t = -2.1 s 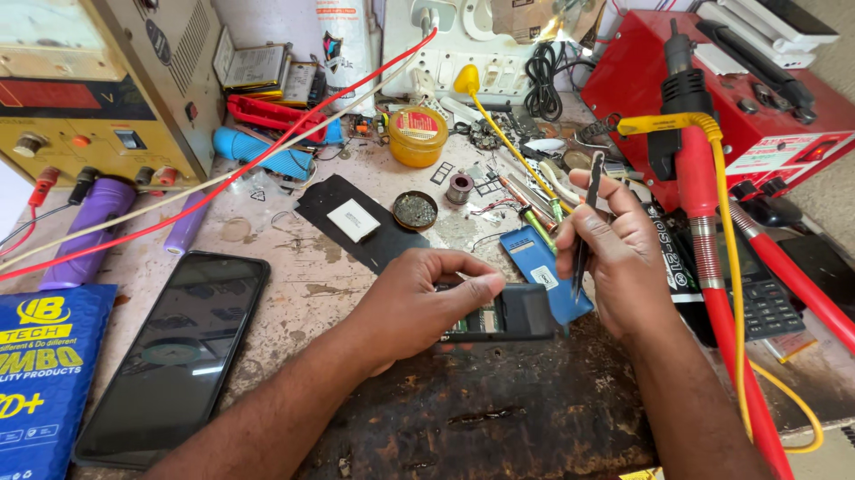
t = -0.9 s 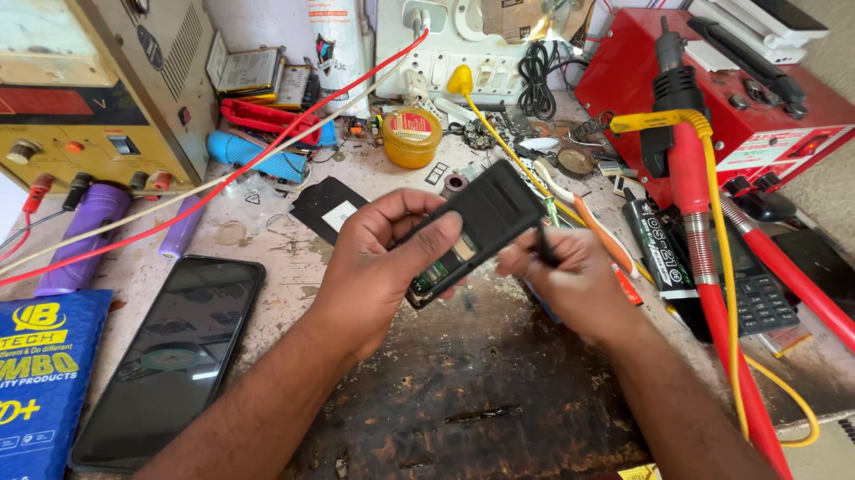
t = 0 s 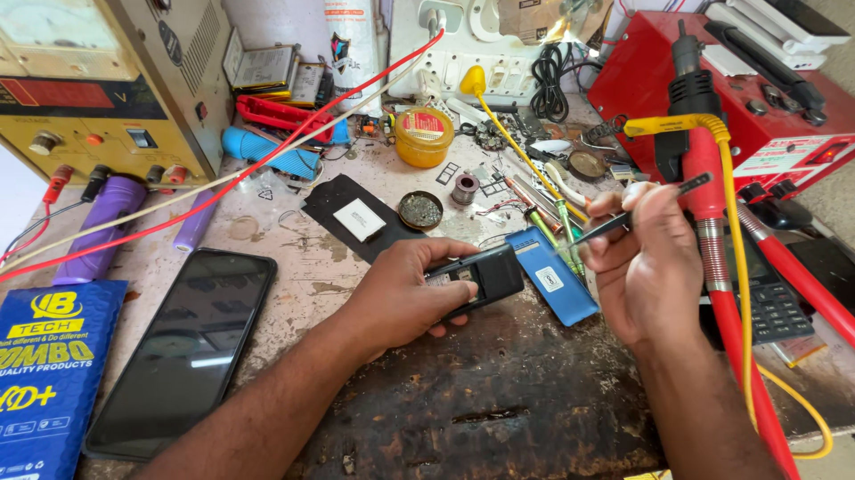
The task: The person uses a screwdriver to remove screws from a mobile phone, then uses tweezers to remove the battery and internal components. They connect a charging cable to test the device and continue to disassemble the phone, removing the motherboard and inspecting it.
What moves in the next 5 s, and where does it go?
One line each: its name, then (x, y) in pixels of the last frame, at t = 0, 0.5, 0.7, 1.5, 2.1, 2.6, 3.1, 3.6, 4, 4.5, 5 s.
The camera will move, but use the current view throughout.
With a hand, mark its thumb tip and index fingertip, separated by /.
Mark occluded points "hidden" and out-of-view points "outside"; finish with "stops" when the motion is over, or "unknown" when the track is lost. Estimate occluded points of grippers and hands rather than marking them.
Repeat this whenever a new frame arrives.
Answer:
blue keypad phone: (468, 280) (471, 284) (469, 286) (471, 287) (471, 289) (471, 291) (477, 302) (486, 333) (472, 237) (447, 213) (434, 216)
metal tweezers: (633, 213) (566, 264) (556, 270) (563, 255) (546, 262) (542, 263) (583, 224) (581, 234) (625, 196) (513, 261) (522, 308)
left hand: (474, 291)/(481, 255) (468, 292)/(477, 263) (468, 294)/(477, 265) (470, 295)/(480, 266) (469, 299)/(478, 267) (460, 296)/(480, 268) (473, 270)/(491, 238) (486, 282)/(488, 305) (437, 219)/(459, 203) (428, 221)/(430, 180) (426, 210)/(433, 192)
right hand: (665, 195)/(636, 205) (514, 285)/(536, 263) (509, 285)/(529, 268) (520, 274)/(542, 253) (510, 279)/(529, 262) (507, 278)/(529, 262) (544, 236)/(571, 215) (538, 265)/(559, 239) (601, 209)/(596, 195) (505, 278)/(519, 245) (576, 243)/(591, 235)

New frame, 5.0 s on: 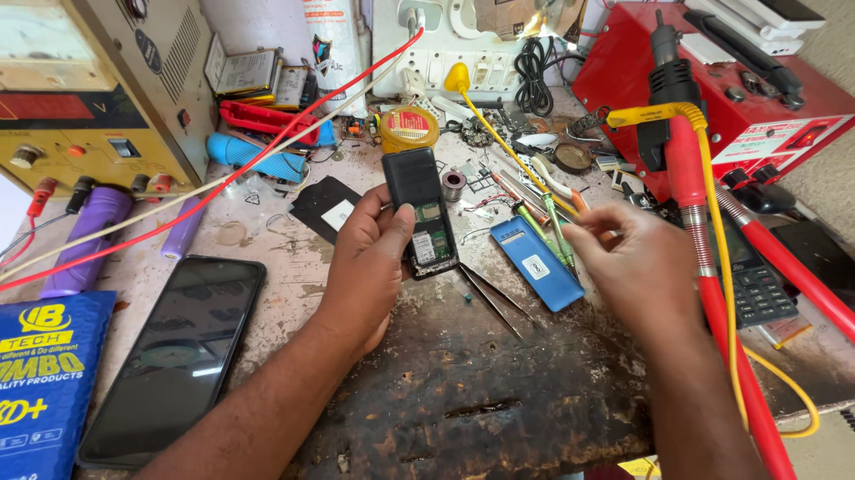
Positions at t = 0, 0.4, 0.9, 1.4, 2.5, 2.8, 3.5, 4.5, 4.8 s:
blue keypad phone: (419, 212) (428, 222) (428, 208) (466, 224) (430, 212) (436, 205) (466, 221) (498, 267) (410, 174)
blue phone back cover: (537, 264) (537, 264) (537, 264) (537, 264) (537, 264) (551, 230) (476, 216) (503, 273) (450, 240)
red phone battery: hidden hidden (608, 267) (508, 231) (437, 233) (443, 227) hidden hidden hidden
red phone battery: (617, 281) (617, 281) (623, 317) hidden (629, 320) stops
left hand: (411, 206)/(418, 188) (411, 208)/(427, 195) (416, 201)/(430, 187) (445, 216)/(472, 214) (438, 199)/(440, 198) (432, 201)/(447, 195) (483, 240)/(477, 213) (518, 306)/(509, 312) (452, 235)/(442, 204)
right hand: (560, 231)/(575, 223) (599, 296)/(624, 278) (601, 277)/(627, 273) (506, 234)/(512, 196) (541, 264)/(552, 236) (563, 268)/(571, 260) (502, 254)/(494, 256) (508, 174)/(510, 220) (273, 235)/(262, 216)

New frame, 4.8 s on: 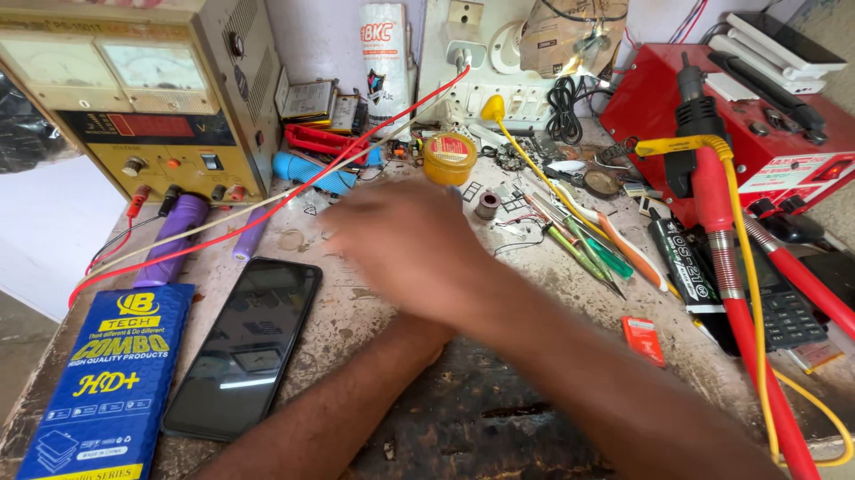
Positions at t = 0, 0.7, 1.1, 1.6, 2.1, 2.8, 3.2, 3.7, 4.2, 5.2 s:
blue keypad phone: (454, 197) (428, 223) (414, 215) (407, 208) (566, 320) (469, 235) (455, 226) (478, 174) (493, 183) (503, 188)
blue phone back cover: (499, 260) (432, 219) (434, 215) (445, 213) (620, 328) (505, 240) hidden hidden hidden hidden
red charging cable: (272, 211) (300, 204) (478, 38) (529, 349) (614, 253) (527, 347) (516, 361) (511, 382) (506, 381) (508, 395)
left hand: (490, 255)/(483, 226) (458, 221)/(455, 228) (449, 218)/(449, 209) (433, 193)/(447, 198) (576, 380)/(573, 367) (492, 238)/(485, 230) (500, 238)/(475, 211) (501, 153)/(488, 162) (492, 155)/(507, 178) (522, 176)/(509, 176)
right hand: (333, 245)/(326, 228) (189, 214)/(193, 215) (607, 119)/(616, 128) (544, 366)/(550, 354) (629, 256)/(577, 239) (646, 218)/(623, 205) (562, 247)/(546, 232) (553, 244)/(541, 226) (551, 248)/(539, 231) (535, 261)/(527, 252)

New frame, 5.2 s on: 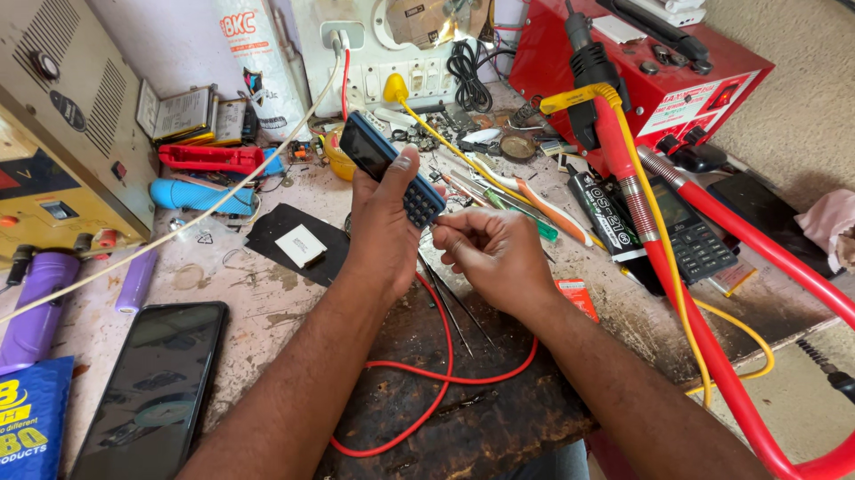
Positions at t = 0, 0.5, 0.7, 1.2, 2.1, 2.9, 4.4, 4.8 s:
blue keypad phone: (391, 169) (394, 170) (396, 171) (409, 199) (442, 237) (422, 185) (428, 201) (414, 189)
red charging cable: (434, 376) (434, 383) (432, 384) (425, 414) (428, 390) (429, 402) (430, 392) (435, 385)
left hand: (406, 154)/(397, 156) (421, 163)/(403, 163) (419, 161)/(407, 161) (411, 166)/(449, 193) (453, 190)/(469, 222) (372, 142)/(400, 150) (443, 174)/(405, 159) (413, 154)/(381, 148)
right hand: (443, 236)/(434, 229) (445, 234)/(441, 229) (442, 231)/(438, 226) (452, 229)/(444, 200) (451, 257)/(441, 231) (457, 226)/(448, 189) (450, 207)/(452, 196) (446, 212)/(442, 191)

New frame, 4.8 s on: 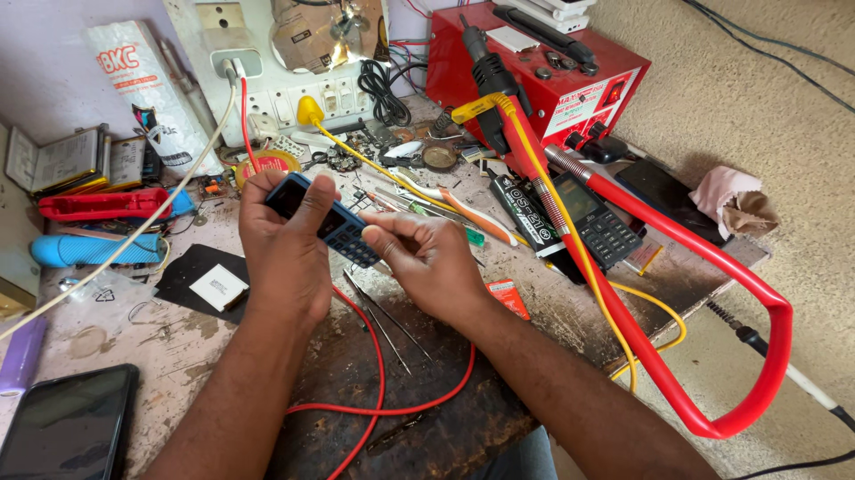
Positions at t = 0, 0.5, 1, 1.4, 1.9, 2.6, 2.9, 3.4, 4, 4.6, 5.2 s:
blue keypad phone: (325, 220) (309, 216) (341, 199) (341, 199) (280, 175) (152, 298) (153, 300) (124, 313) stops
metal tweezers: (385, 323) (385, 323) (385, 323) (385, 323) (385, 323) (385, 323) (323, 279) (329, 264) (347, 250) stops
red charging cable: (378, 412) (352, 432) (336, 435) (326, 436) (337, 434) (274, 426) (282, 412) (246, 425) (141, 405) outside outside
left hand: (323, 184)/(289, 182) (285, 171)/(272, 165) (325, 198)/(310, 132) (359, 231)/(326, 146) (277, 166)/(274, 157) (169, 319)/(147, 276) (160, 321)/(117, 272) (243, 371)/(228, 336) (124, 447)/(101, 444) (248, 402)/(229, 355) outside
right hand: (365, 237)/(360, 216) (351, 269)/(339, 221) (369, 239)/(355, 194) (386, 235)/(356, 196) (356, 223)/(352, 201) (344, 307)/(342, 282) (354, 284)/(346, 266) (355, 282)/(358, 265) (368, 262)/(368, 252) stops

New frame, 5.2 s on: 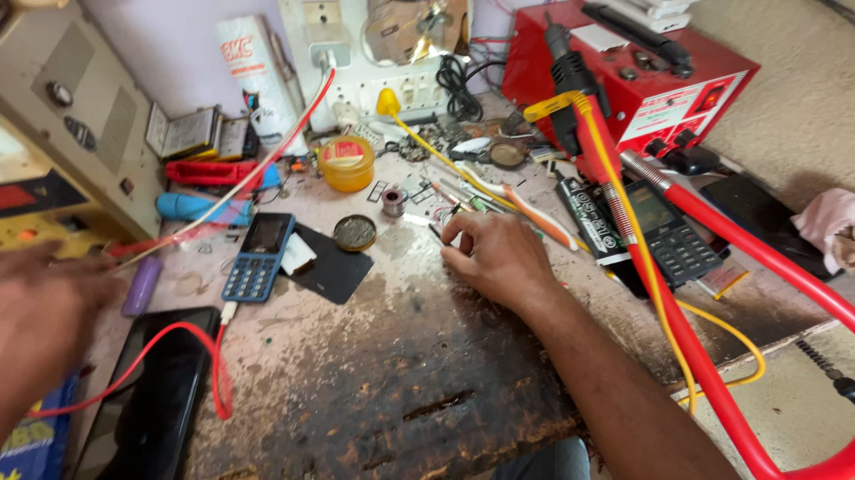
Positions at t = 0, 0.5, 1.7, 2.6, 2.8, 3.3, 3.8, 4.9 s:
metal tweezers: (438, 235) (465, 263) (465, 263) (465, 263) (465, 263) hidden hidden hidden
red charging cable: (107, 393) (81, 394) stops
black keypad phone: hidden hidden (706, 225) (432, 258) (440, 253) (445, 265) (425, 251) (386, 257)
black phone back cover: hidden hidden hidden (432, 259) (440, 254) (449, 266) (460, 254) (456, 328)
left hand: (109, 265)/(119, 250) (424, 285)/(417, 264) (468, 246)/(460, 222) (429, 253)/(456, 261) (438, 261)/(448, 242) (459, 295)/(444, 240) (436, 286)/(431, 254) (386, 262)/(398, 251)
right hand: (446, 256)/(450, 243) (451, 211)/(456, 205) (710, 246)/(754, 238) (454, 333)/(453, 271) (468, 320)/(455, 274) (463, 320)/(461, 282) (487, 296)/(477, 246) (549, 202)/(536, 193)

